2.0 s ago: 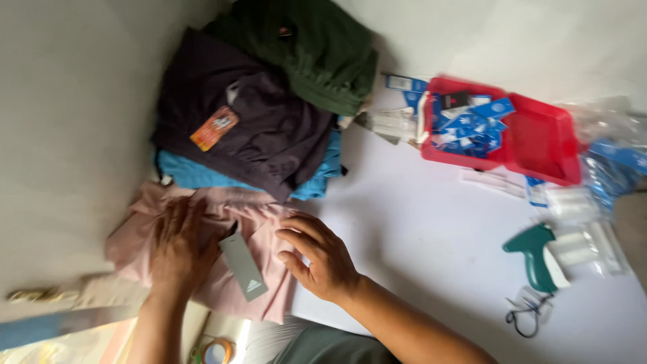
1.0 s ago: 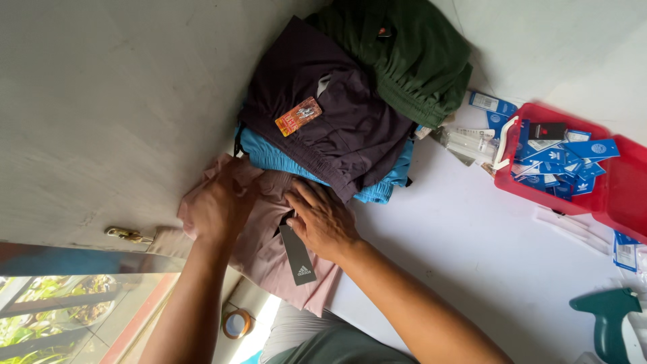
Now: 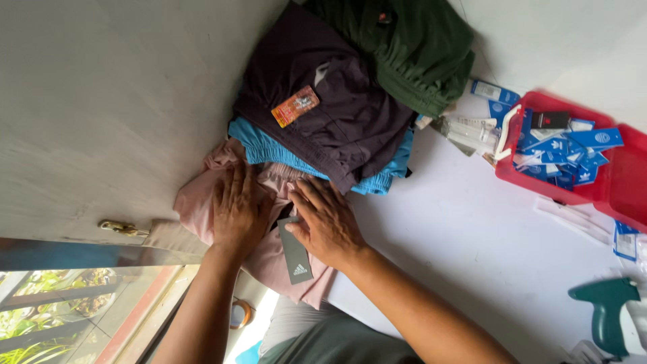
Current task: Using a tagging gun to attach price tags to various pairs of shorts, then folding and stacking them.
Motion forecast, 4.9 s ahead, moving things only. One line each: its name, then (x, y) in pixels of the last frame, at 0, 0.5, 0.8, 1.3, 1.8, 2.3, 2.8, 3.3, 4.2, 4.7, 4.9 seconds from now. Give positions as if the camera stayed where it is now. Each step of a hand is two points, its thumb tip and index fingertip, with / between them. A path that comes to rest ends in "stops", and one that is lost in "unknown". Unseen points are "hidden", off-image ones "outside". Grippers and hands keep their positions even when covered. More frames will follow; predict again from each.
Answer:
left hand: (274, 198)/(251, 164) (274, 196)/(251, 165) (275, 196)/(251, 165) (276, 196)/(252, 165) (276, 195)/(251, 163) (263, 183)/(255, 169) (265, 189)/(251, 161) (287, 194)/(261, 161) stops
right hand: (285, 223)/(290, 192) (305, 232)/(310, 198) (306, 233)/(313, 197) (306, 232)/(313, 198) (310, 229)/(315, 193) (289, 227)/(299, 187) (287, 225)/(298, 184) (286, 231)/(302, 187) stops

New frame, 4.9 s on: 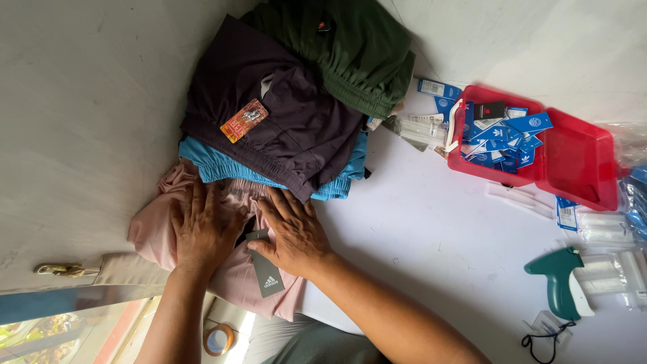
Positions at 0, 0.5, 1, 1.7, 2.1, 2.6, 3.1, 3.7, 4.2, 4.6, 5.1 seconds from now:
left hand: (248, 209)/(219, 183) (248, 208)/(217, 183) (249, 209)/(218, 183) (248, 208)/(218, 182) (248, 208)/(219, 184) (248, 209)/(217, 181) (249, 211)/(218, 182) (238, 212)/(223, 189) (236, 203)/(228, 194) (361, 242)/(364, 231) (468, 292)/(479, 273)
right hand: (250, 245)/(261, 201) (249, 245)/(261, 200) (250, 245)/(261, 200) (250, 244)/(261, 200) (250, 244)/(261, 200) (265, 230)/(266, 206) (283, 230)/(281, 207) (313, 239)/(320, 210) (317, 239)/(322, 214) (366, 256)/(370, 233) (460, 295)/(468, 279)

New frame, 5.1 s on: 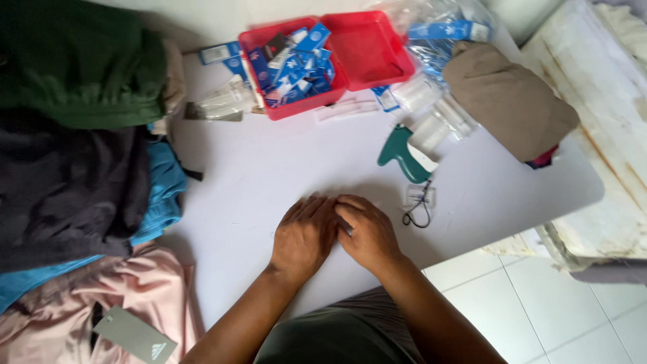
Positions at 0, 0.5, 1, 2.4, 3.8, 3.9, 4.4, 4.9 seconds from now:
brown shorts: (510, 99) (515, 94) (505, 102) (470, 126) (503, 64) (477, 64) (347, 198) (354, 201)
navy and maroon shorts: (543, 159) (543, 159) (543, 159) (543, 159) (522, 147) (511, 143) (498, 136) (491, 148)
left hand: (336, 220)/(335, 200) (376, 212)/(383, 201) (375, 214)/(383, 203) (374, 207)/(380, 196) (484, 43)/outside (441, 31)/outside (264, 203)/(277, 168) (304, 214)/(311, 185)
right hand: (337, 226)/(333, 209) (528, 134)/(560, 137) (526, 139)/(537, 148) (486, 159)/(508, 141) (497, 151)/(505, 161) (492, 155)/(513, 155) (469, 157)/(511, 148) (361, 201)/(365, 181)

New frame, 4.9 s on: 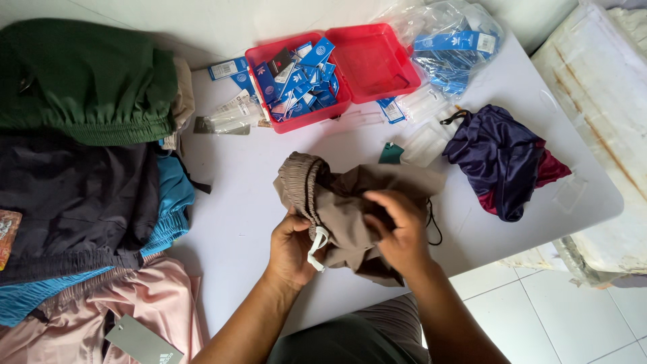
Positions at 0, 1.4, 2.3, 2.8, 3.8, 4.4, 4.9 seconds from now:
brown shorts: (354, 214) (304, 244) (299, 250) (300, 252) (305, 251) (311, 232) (315, 230)
left hand: (306, 225)/(314, 195) (220, 209)/(208, 195) (249, 240)/(245, 231) (274, 243)/(262, 253) (243, 287)/(194, 244) (235, 273)/(256, 289) (248, 234)/(262, 213)
right hand: (361, 214)/(365, 194) (283, 248)/(283, 238) (279, 198)/(276, 192) (280, 192)/(277, 188) (296, 222)/(305, 194) (350, 151)/(347, 143) (364, 163)/(354, 153)

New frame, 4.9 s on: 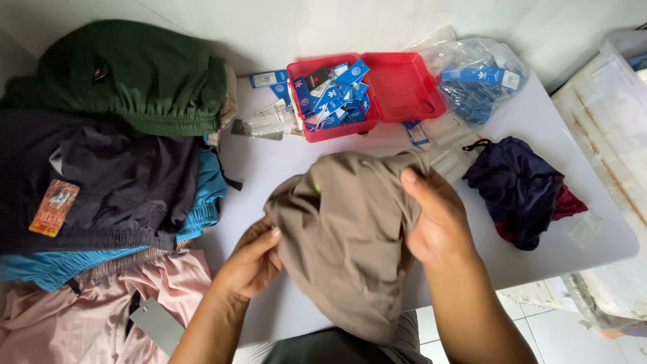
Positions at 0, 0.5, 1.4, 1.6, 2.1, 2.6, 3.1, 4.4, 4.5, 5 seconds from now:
brown shorts: (347, 235) (334, 197) (321, 208) (319, 214) stops
left hand: (281, 232)/(294, 214) (257, 180)/(247, 173) (265, 236)/(247, 215) (247, 238)/(239, 222) (315, 223)/(301, 212) (302, 223)/(299, 205) (298, 214)/(307, 207) (315, 204)/(317, 204) (315, 205)/(314, 205) (321, 214)/(320, 207)
right hand: (404, 175)/(394, 166) (393, 165)/(401, 153) (381, 219)/(392, 197) (389, 220)/(401, 197) (326, 220)/(330, 208) (331, 219)/(329, 212) (323, 216)/(320, 210) (324, 210)/(325, 211) (324, 209)/(326, 210) (403, 150)/(407, 142)

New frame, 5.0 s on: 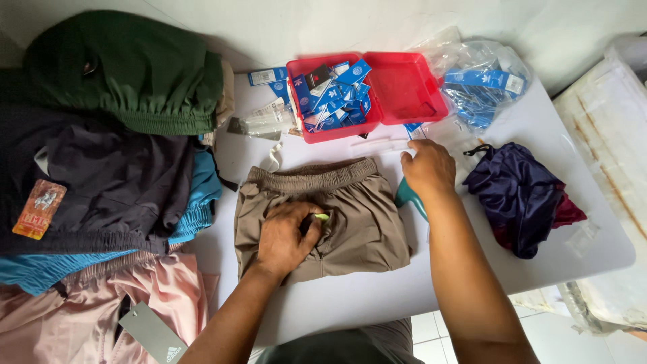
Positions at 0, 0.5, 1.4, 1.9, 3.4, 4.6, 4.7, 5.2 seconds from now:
white barcode price tag: hidden hidden hidden hidden (420, 138) (329, 232) stops
left hand: (322, 219)/(321, 211) (321, 217)/(318, 217) (317, 214)/(316, 213) (316, 211)/(314, 217) (316, 212)/(313, 219) (309, 214)/(317, 221) (309, 212)/(319, 219) (321, 225)/(321, 216)
right hand: (405, 153)/(409, 145) (402, 155)/(410, 148) (407, 160)/(411, 155) (408, 153)/(416, 146) (433, 136)/(434, 132) (321, 222)/(324, 200) stops

